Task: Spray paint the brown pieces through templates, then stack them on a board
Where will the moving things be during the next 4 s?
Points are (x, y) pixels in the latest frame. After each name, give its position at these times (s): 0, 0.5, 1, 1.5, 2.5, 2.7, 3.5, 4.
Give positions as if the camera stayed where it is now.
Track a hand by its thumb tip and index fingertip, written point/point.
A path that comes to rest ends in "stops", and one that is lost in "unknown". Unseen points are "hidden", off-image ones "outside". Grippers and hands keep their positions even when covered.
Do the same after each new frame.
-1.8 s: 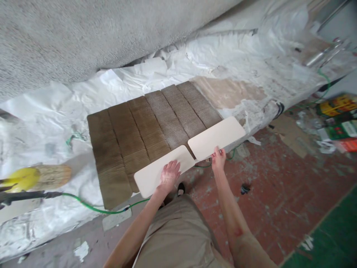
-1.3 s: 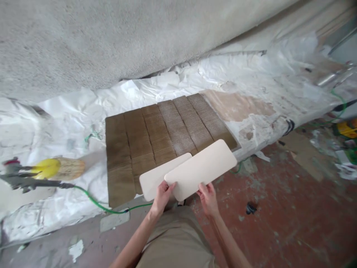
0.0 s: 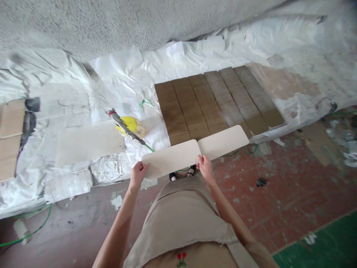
cream rounded rectangular template: (172, 159) (172, 158) (169, 167) (169, 165) (168, 162) (169, 160) (188, 154) (188, 154)
left hand: (150, 164)/(147, 164) (150, 164)/(148, 163) (146, 172)/(145, 169) (146, 171)/(144, 168) (146, 169)/(143, 167) (146, 168)/(143, 167) (165, 159)/(162, 158) (167, 158)/(164, 158)
right hand: (197, 156)/(199, 161) (199, 156)/(202, 159) (213, 157)/(213, 162) (213, 157)/(213, 163) (212, 157)/(213, 163) (212, 157)/(212, 163) (221, 154)/(217, 158) (214, 152)/(215, 158)

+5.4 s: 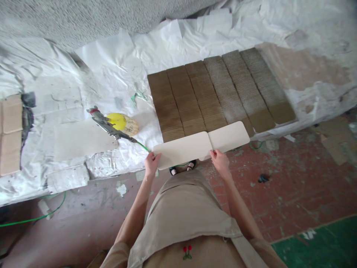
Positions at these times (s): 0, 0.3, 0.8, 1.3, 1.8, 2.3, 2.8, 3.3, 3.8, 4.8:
right hand: (211, 151)/(211, 156) (208, 149)/(210, 146) (200, 147)/(198, 139) stops

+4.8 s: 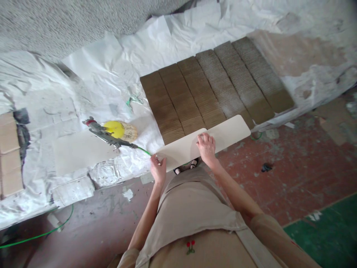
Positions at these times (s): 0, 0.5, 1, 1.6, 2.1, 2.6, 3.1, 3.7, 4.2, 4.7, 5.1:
spray gun with yellow-lidded cup: (113, 132) (113, 132) (113, 132) (113, 131) (110, 134) (137, 191) (237, 181) (253, 168) (247, 168) stops
left hand: (165, 159)/(157, 155) (174, 158)/(172, 151) (168, 167)/(168, 162) (153, 192)/(155, 187) (152, 195)/(153, 192) (144, 189)/(144, 185) (190, 164)/(189, 156) (185, 156)/(186, 161) (187, 157)/(186, 161) (188, 156)/(187, 162) (201, 164)/(199, 165)
right hand: (199, 143)/(198, 136) (199, 142)/(198, 136) (198, 140)/(198, 134) (117, 140)/(122, 137) (109, 138)/(109, 135) (150, 192)/(148, 188) (235, 181)/(233, 176) (255, 171)/(251, 165) (247, 170)/(244, 163) (245, 168)/(243, 162) (244, 168)/(242, 163)

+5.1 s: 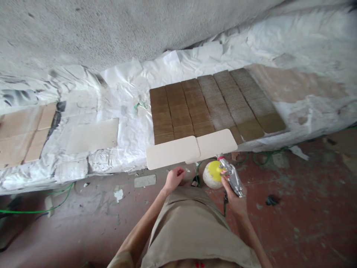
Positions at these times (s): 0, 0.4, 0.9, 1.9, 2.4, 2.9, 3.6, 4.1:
spray gun with yellow-lidded cup: (220, 174) (219, 173) (208, 168) (202, 165) (204, 166) (203, 167) (213, 174) (221, 186)
left hand: (186, 170)/(184, 171) (185, 156)/(189, 149) (188, 155)/(192, 148) (187, 154)/(194, 147) (188, 154)/(193, 147) (187, 153)/(191, 146) (186, 155)/(189, 146) (188, 154)/(189, 143)
right hand: (222, 179)/(223, 175) (220, 178)/(222, 175) (209, 172)/(210, 169) (202, 164)/(204, 162) (204, 165)/(206, 164) (202, 167)/(205, 164) (213, 175)/(215, 169) (222, 187)/(224, 178)

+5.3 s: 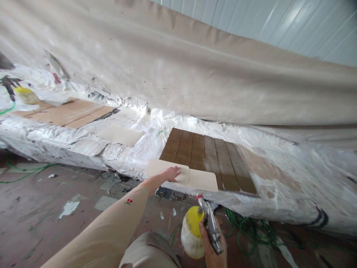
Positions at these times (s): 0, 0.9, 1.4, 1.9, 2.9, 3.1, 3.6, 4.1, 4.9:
spray gun with yellow-lidded cup: (200, 226) (207, 226) (212, 226) (210, 224) (213, 231) (210, 231) (202, 231) (198, 228) (198, 227)
right hand: (202, 224)/(202, 220) (209, 223)/(210, 219) (215, 222)/(216, 218) (211, 220)/(213, 217) (214, 230)/(215, 226) (211, 229)/(212, 224) (203, 230)/(205, 223) (200, 228)/(203, 219) (200, 224)/(200, 220)

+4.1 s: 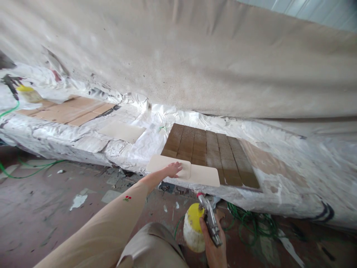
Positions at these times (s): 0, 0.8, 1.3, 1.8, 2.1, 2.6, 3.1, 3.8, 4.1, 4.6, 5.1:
spray gun with yellow-lidded cup: (200, 222) (199, 221) (200, 219) (198, 218) (197, 216) (198, 213) (201, 215) (205, 220) (207, 222) (209, 225) (212, 229)
right hand: (201, 221)/(204, 213) (200, 218)/(201, 214) (201, 215)/(201, 210) (198, 213)/(198, 210) (197, 209)/(196, 206) (198, 205)/(198, 201) (201, 207)/(202, 203) (206, 211)/(206, 207) (208, 213)/(208, 209) (210, 216)/(211, 211) (214, 218)/(214, 215)

